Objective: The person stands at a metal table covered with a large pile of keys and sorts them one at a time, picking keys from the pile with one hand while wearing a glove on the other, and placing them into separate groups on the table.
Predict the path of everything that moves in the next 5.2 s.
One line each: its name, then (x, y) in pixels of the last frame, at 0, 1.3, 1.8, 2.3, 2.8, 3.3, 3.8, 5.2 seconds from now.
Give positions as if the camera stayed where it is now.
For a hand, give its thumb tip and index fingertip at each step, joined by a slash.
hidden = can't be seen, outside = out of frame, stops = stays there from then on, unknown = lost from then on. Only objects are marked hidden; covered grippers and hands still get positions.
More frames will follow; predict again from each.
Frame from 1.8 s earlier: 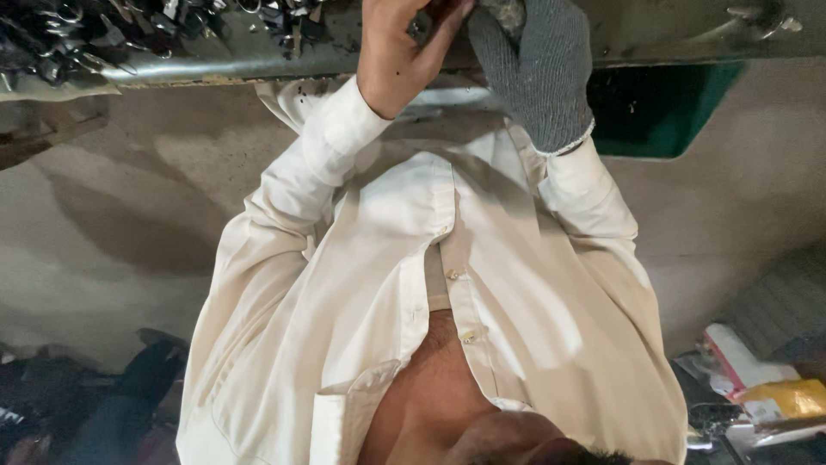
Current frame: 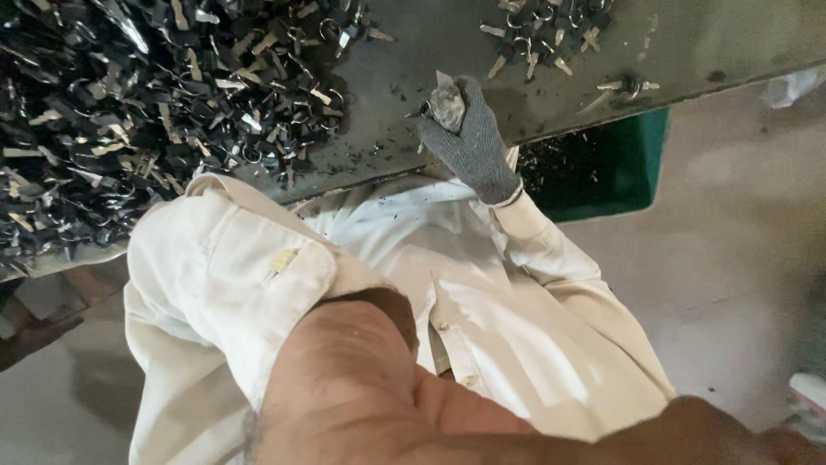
small blade tool with taped handle: (447, 103) (412, 126) (405, 164) (400, 173) (400, 192) (406, 204) (424, 198) (449, 182)
black-headed keys on a ring: (419, 111) (397, 133) (396, 145) (394, 155) (390, 159) (399, 174) (407, 171) hidden
left hand: (576, 449)/outside (384, 151)/(383, 137) (379, 173)/(381, 159) (378, 181)/(378, 167) (373, 192)/(382, 162) (382, 206)/(387, 188) (396, 194)/(392, 180) (391, 166)/(397, 142)
right hand: (422, 125)/(447, 85) (414, 138)/(424, 115) (404, 172)/(416, 160) (401, 179)/(412, 164) (395, 204)/(404, 187) (413, 217)/(420, 195) (417, 210)/(432, 189) (447, 203)/(457, 174)

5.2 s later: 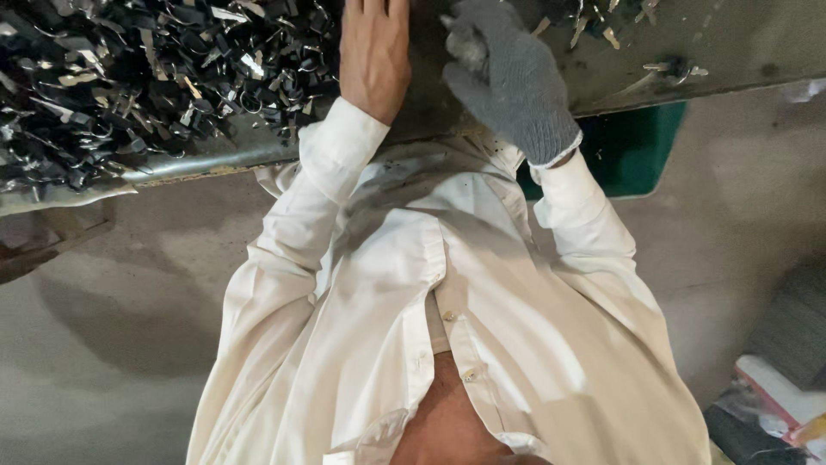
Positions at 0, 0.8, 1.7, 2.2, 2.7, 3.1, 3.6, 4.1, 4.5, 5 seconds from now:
small blade tool with taped handle: (465, 45) (438, 60) (440, 104) (448, 102) (450, 94) (444, 89) (459, 91) (438, 95) (447, 107) (470, 138)
black-headed keys on a ring: hidden (415, 45) (422, 83) (428, 81) (434, 71) (425, 71) (426, 85) (409, 69) (420, 90) (391, 80)
left hand: (392, 25)/outside (398, 82)/(401, 49) (403, 122)/(405, 104) (411, 110)/(410, 91) (406, 107)/(416, 72) (423, 89)/(425, 49) (423, 112)/(431, 59) (390, 82)/(394, 52) (414, 98)/(420, 77) (388, 76)/(392, 73)
right hand: (459, 78)/(477, 32) (439, 75)/(460, 51) (434, 111)/(451, 96) (438, 113)/(459, 93) (440, 107)/(456, 79) (431, 110)/(443, 86) (444, 125)/(453, 83) (448, 102)/(440, 68) (444, 108)/(442, 75) (470, 125)/(477, 106)

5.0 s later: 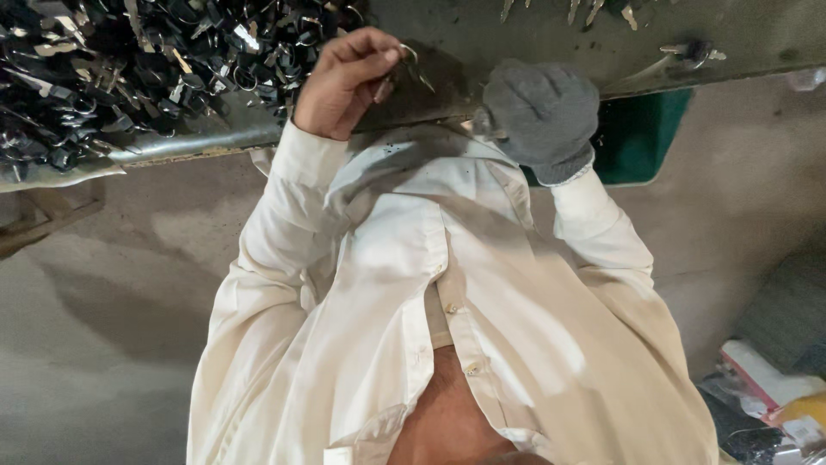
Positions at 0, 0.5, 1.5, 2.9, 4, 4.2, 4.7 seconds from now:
small blade tool with taped handle: (484, 124) (485, 57) (502, 30) (449, 41) (450, 25) (450, 49) (440, 40)
black-headed keys on a ring: (404, 62) (444, 91) (456, 63) (441, 12) (436, 4) (443, 1) (438, 12)
left hand: (401, 58)/(406, 55) (438, 100)/(439, 70) (456, 73)/(455, 44) (420, 50)/(418, 28) (415, 45)/(420, 10) (419, 43)/(426, 8) (420, 52)/(429, 15)
right hand: (484, 111)/(492, 91) (457, 95)/(470, 52) (472, 52)/(492, 17) (451, 55)/(469, 27) (442, 33)/(469, 17) (445, 61)/(467, 34) (437, 57)/(454, 23)

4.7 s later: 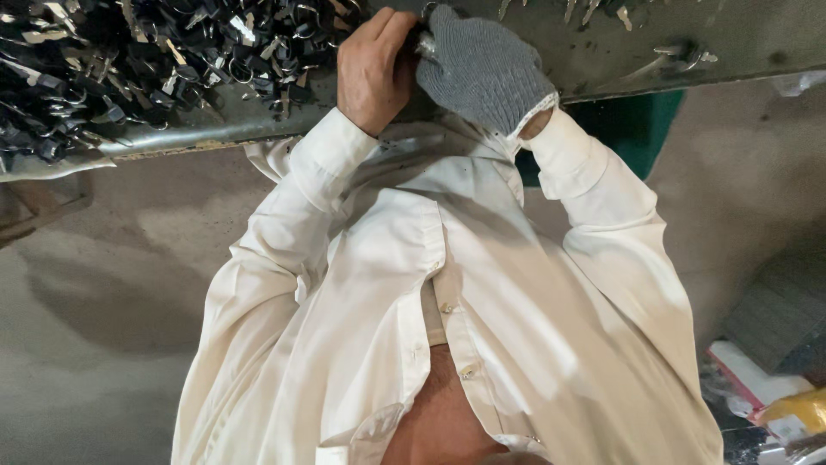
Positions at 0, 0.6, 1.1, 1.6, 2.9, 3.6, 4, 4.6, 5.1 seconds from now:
small blade tool with taped handle: (426, 45) (450, 65) (423, 50) (451, 38) (430, 20) (465, 35) (449, 27) (437, 31) (425, 43)
left hand: (406, 57)/(414, 21) (408, 51)/(405, 26) (401, 63)/(411, 27) (377, 8)/outside (399, 49)/(402, 22) (405, 36)/outside (414, 20)/outside (402, 28)/(397, 2) (395, 42)/(396, 25)
right hand: (424, 62)/(440, 28) (434, 76)/(464, 52) (418, 70)/(433, 29) (446, 59)/(466, 5) (429, 33)/(451, 6) (445, 58)/(470, 27) (436, 47)/(459, 22) (427, 45)/(451, 23) (431, 60)/(447, 31)

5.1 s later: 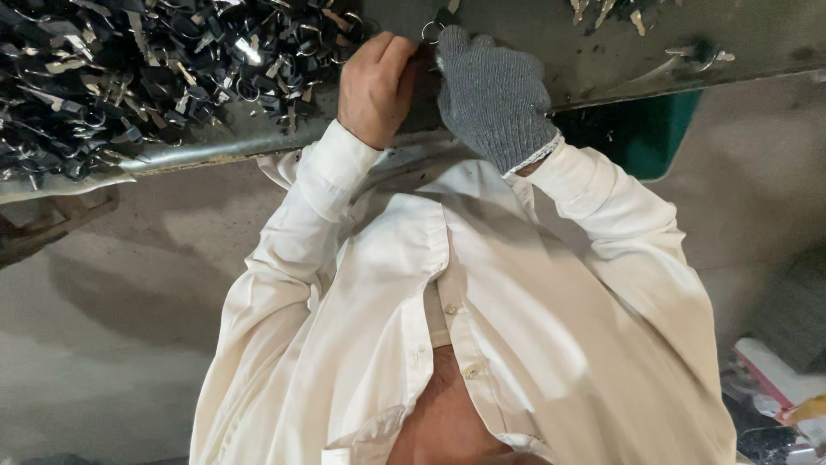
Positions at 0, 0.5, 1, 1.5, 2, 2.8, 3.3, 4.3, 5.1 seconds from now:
small blade tool with taped handle: (440, 63) (438, 58) (433, 48) (437, 74) (464, 70) (452, 60) (441, 57) (442, 82) (443, 62)
left hand: (410, 64)/(411, 49) (403, 69)/(408, 48) (401, 77)/(406, 47) (407, 71)/(410, 39) (415, 78)/(421, 47) (413, 58)/(418, 32) (409, 69)/(409, 49) (411, 68)/(411, 43) (409, 66)/(409, 38)
right hand: (445, 80)/(461, 52) (436, 69)/(456, 48) (435, 58)/(450, 31) (427, 91)/(443, 66) (450, 81)/(475, 54) (448, 76)/(467, 35) (436, 68)/(454, 49) (442, 88)/(457, 57) (437, 80)/(458, 51)

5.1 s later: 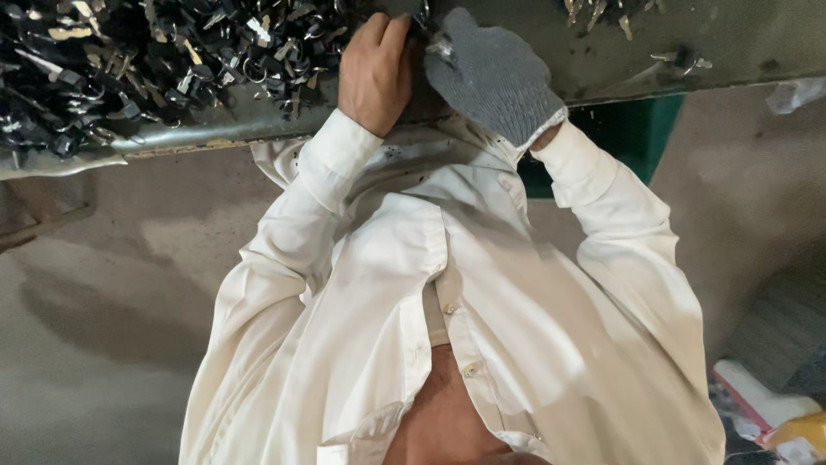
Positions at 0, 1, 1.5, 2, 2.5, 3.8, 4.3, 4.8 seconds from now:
small blade tool with taped handle: (439, 46) (466, 29) (463, 22) (437, 40) (489, 19) (426, 46) (429, 52) (438, 64)
left hand: (404, 49)/(405, 18) (410, 31)/(423, 10) (414, 50)/(408, 32) (402, 63)/(407, 36) (354, 16)/outside (393, 63)/(396, 47) (401, 56)/(396, 43) (410, 52)/(402, 36)
right hand: (432, 65)/(454, 36) (445, 59)/outside (451, 45)/outside (429, 54)/(448, 25) (462, 29)/(487, 17) (427, 59)/(442, 31) (422, 61)/(442, 37) (439, 81)/(453, 47)

